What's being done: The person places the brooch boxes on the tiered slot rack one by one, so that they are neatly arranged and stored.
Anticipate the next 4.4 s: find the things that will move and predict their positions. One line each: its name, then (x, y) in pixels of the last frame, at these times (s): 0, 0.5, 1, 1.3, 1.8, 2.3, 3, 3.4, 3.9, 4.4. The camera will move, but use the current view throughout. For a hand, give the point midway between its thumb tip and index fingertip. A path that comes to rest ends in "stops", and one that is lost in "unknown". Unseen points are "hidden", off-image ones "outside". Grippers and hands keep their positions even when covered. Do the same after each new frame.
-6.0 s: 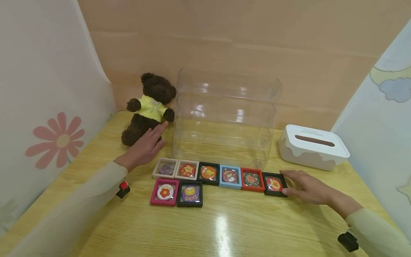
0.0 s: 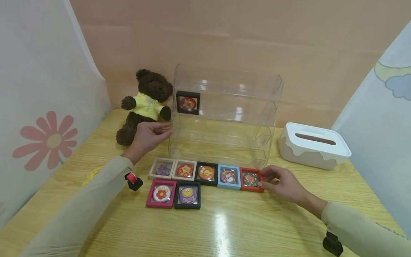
red box with green brooch: (251, 179) (252, 183) (253, 184) (256, 184) (259, 183) (265, 168) (258, 138) (240, 120) (225, 103) (217, 99)
right hand: (264, 182) (265, 182) (266, 185) (269, 186) (275, 182) (283, 169) (276, 138) (258, 118) (242, 100) (232, 96)

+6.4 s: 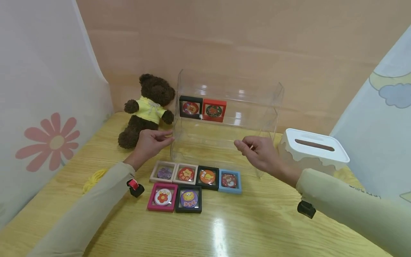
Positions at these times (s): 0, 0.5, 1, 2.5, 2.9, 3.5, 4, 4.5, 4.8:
light blue brooch box: (230, 181) (230, 181) (230, 180) (231, 184) (231, 184) (234, 183) (237, 182) (236, 182) (238, 177)
right hand: (243, 150) (249, 172) (243, 179) (242, 184) (242, 185) (245, 184) (250, 181) (252, 180) (255, 176)

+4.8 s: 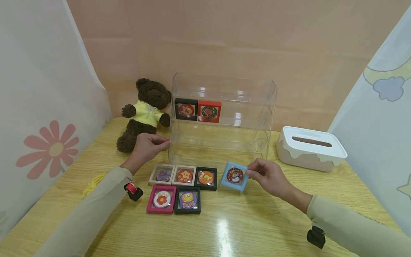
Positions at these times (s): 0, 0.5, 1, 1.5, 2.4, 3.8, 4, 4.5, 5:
light blue brooch box: (235, 176) (237, 160) (239, 143) (239, 123) (235, 105) (231, 113) stops
right hand: (252, 175) (253, 159) (257, 141) (257, 120) (252, 101) (245, 105) (247, 99) (229, 124) (218, 164)

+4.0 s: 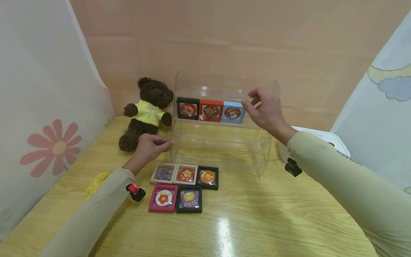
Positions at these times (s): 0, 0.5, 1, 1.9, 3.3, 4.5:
black box with orange brooch: (207, 177) (207, 177) (207, 177) (208, 178) (211, 179) (221, 175)
right hand: (250, 98) (231, 123) (220, 164) (219, 178) (222, 180) (236, 174)

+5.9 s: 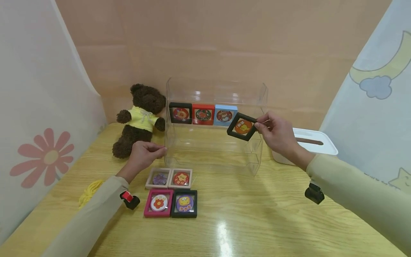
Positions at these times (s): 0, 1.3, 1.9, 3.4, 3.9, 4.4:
black box with orange brooch: (243, 126) (253, 100) (250, 107) (247, 117) stops
right hand: (261, 125) (271, 94) (264, 102) (261, 111) (251, 127) (225, 184)

